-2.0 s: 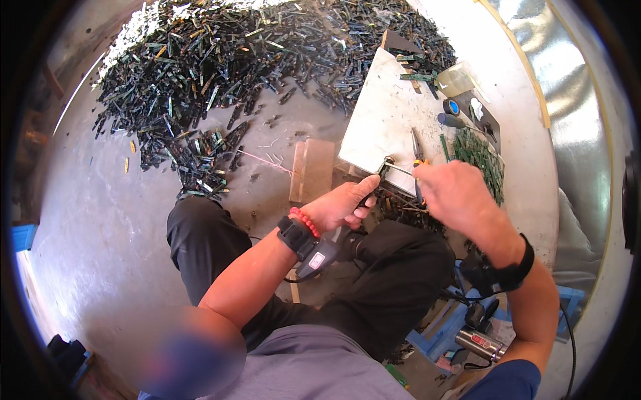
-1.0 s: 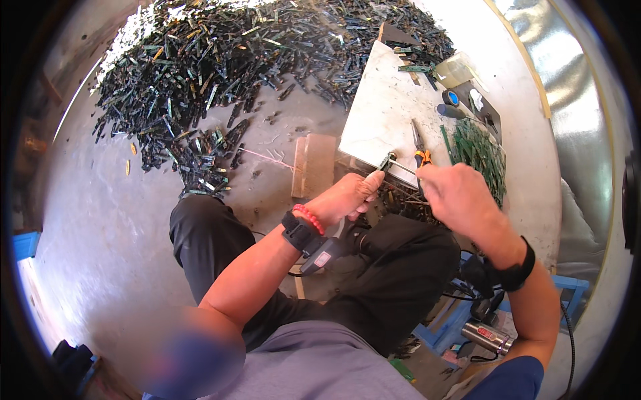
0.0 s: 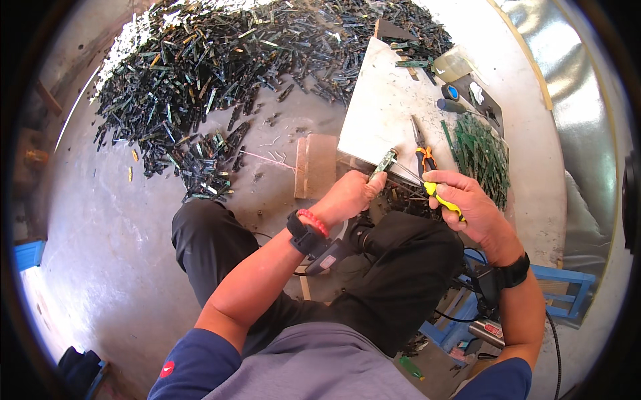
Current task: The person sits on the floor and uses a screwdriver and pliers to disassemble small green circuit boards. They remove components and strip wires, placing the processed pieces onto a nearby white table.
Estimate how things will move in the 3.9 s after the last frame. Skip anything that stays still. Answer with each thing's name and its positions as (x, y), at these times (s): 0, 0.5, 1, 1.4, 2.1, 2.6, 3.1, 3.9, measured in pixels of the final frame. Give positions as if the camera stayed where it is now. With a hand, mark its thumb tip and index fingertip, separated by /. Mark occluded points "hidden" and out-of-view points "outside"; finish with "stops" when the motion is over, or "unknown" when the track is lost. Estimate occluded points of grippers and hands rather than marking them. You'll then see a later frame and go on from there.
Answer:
yellow-handled screwdriver: (429, 186) (424, 180) (422, 184) (403, 176) (409, 187) (401, 181) (400, 200) (385, 201)
left hand: (386, 172)/(364, 204) (388, 173)/(364, 203) (384, 167)/(367, 199) (385, 167)/(369, 201) (377, 166)/(360, 195) (379, 162)/(362, 195) (380, 169)/(362, 198) (385, 169)/(380, 200)
right hand: (441, 189)/(427, 177) (435, 183)/(422, 176) (432, 183)/(418, 175) (414, 203)/(409, 178) (419, 189)/(405, 178) (405, 198)/(402, 178) (407, 202)/(396, 196) (393, 204)/(386, 187)

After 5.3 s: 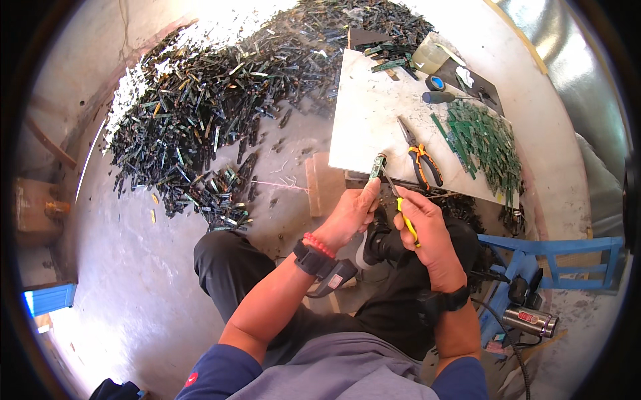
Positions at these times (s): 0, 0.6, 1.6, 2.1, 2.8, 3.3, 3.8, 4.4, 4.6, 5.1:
yellow-handled screwdriver: (400, 203) (404, 203) (443, 148) (438, 153) stops
green circuit board strip: (377, 170) (379, 171) (354, 186) (343, 245) (343, 249) (352, 245) (348, 250) (334, 242) (338, 239) (346, 237)
narrow black plastic casing: (376, 173) (378, 174) (354, 193) (343, 250) (343, 254) (350, 250) (347, 255) (332, 246) stops
left hand: (377, 179)/(369, 208) (379, 179)/(368, 209) (347, 191)/(341, 224) (352, 260)/(344, 280) (341, 253)/(346, 274) (348, 252)/(343, 269) (347, 252)/(339, 276) (329, 242)/(334, 263) (333, 243)/(333, 264) (332, 243)/(326, 272)
right hand: (405, 202)/(395, 191) (408, 203)/(399, 193) (437, 158)/(432, 154) (338, 245)/(345, 235) (348, 241)/(344, 247) (355, 244)/(353, 250) (353, 242)/(350, 249) (336, 252)/(334, 255) (340, 253)/(337, 255) (353, 247)/(347, 241)

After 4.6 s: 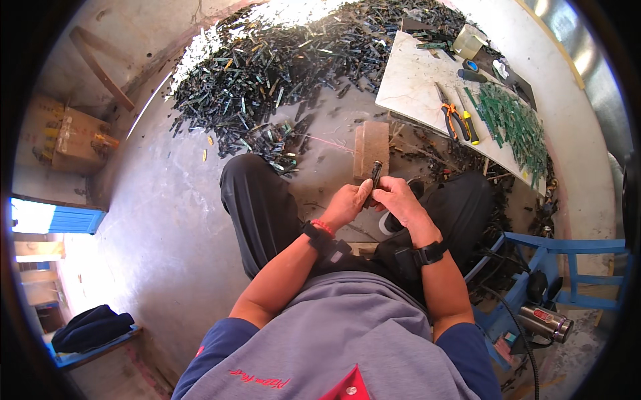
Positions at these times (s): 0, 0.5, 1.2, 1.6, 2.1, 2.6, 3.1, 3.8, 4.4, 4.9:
green circuit board strip: (374, 179) (381, 177) (384, 177) (390, 177) (379, 187) (381, 182) (374, 183) (382, 181) (373, 201) (383, 179)
narrow black plastic casing: (372, 182) (370, 175) (361, 179) (365, 184) (364, 187) (364, 191) (358, 185) (363, 193) (361, 187) (366, 183)
left hand: (369, 180)/(365, 205) (368, 176)/(357, 204) (357, 172)/(350, 198) (359, 176)/(355, 201) (366, 187)/(361, 208) (371, 191)/(365, 210) (364, 185)/(358, 203) (371, 199)/(356, 214) (367, 189)/(359, 205) (370, 186)/(360, 200)
right hand: (373, 190)/(371, 194) (385, 190)/(382, 185) (388, 187)/(383, 172) (392, 191)/(380, 172) (379, 192)/(379, 184) (386, 186)/(389, 186) (381, 192)/(383, 194) (387, 181)/(387, 179) (374, 192)/(370, 203) (389, 182)/(391, 184)

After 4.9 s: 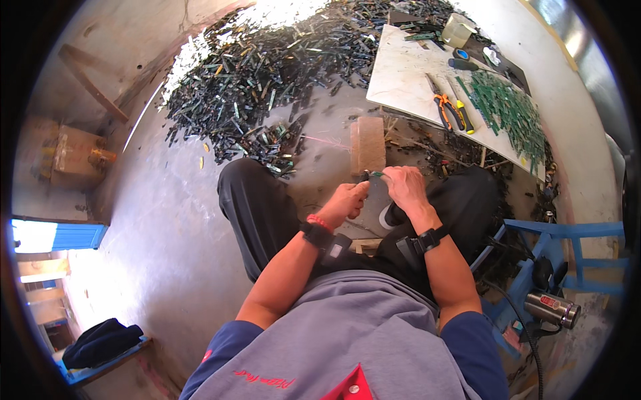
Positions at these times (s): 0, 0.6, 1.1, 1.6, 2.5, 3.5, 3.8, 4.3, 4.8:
green circuit board strip: (380, 175) (371, 182) (370, 169) (375, 176) (516, 198) (382, 182) (381, 179) stops
narrow black plastic casing: (363, 180) (361, 172) (359, 167) (359, 170) hidden hidden hidden hidden hidden
left hand: (367, 183)/(358, 197) (359, 172)/(353, 191) (356, 167)/(354, 188) (355, 167)/(355, 191) (365, 180)/(365, 206) (378, 177)/(377, 203) (373, 176)/(377, 197) (373, 176)/(375, 195) (369, 174)/(370, 194)
right hand: (386, 177)/(388, 179) (370, 180)/(369, 177) (373, 173)/(373, 171) (376, 171)/(372, 178) (520, 190)/(519, 189) (387, 177)/(380, 184) (387, 174)/(379, 183) (391, 172)/(383, 182) (453, 123)/(462, 118)

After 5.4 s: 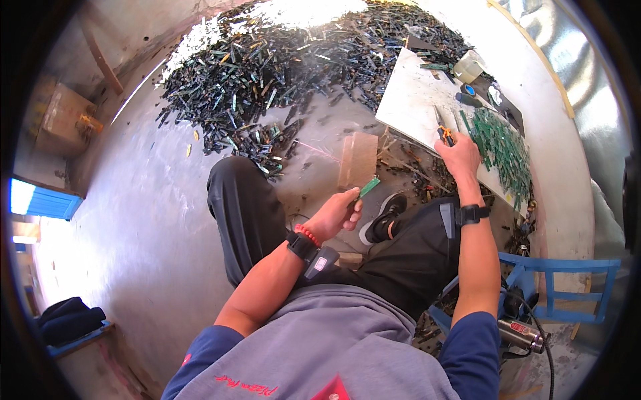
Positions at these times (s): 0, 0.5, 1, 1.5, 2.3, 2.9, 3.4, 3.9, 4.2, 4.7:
orange and black needle-nose pliers: (444, 132) (420, 194) (400, 209) (400, 202) (402, 206) (403, 202) (395, 219) (387, 211) (402, 201) (399, 202)
right hand: (441, 140)/(450, 144) (428, 208)/(411, 197) (401, 224)/(396, 218) (406, 216)/(409, 203) (404, 220)/(413, 210) (408, 213)/(415, 202) (396, 239)/(392, 234) (388, 228)/(385, 223) (401, 216)/(399, 212) (405, 217)/(407, 203)

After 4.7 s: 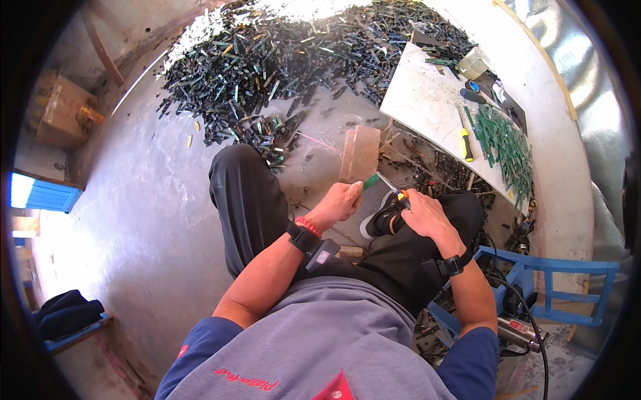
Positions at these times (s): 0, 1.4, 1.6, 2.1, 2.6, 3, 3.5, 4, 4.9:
orange and black needle-nose pliers: (402, 195) (402, 194) (402, 194) (401, 195) (396, 195) (393, 208) (396, 193) stops
left hand: (363, 182)/(355, 206) (364, 183)/(355, 206) (364, 184)/(356, 206) (364, 184)/(355, 206) (360, 184)/(354, 205) (361, 181)/(351, 207) (358, 181)/(353, 201) (354, 179)/(348, 200) (357, 174)/(346, 196)
right hand: (408, 211)/(410, 197) (409, 209)/(409, 196) (410, 209)/(408, 196) (409, 210)/(409, 199) (401, 204)/(408, 197) (395, 226)/(385, 223) (396, 208)/(404, 196) (397, 206)/(406, 195) (396, 212)/(391, 209)

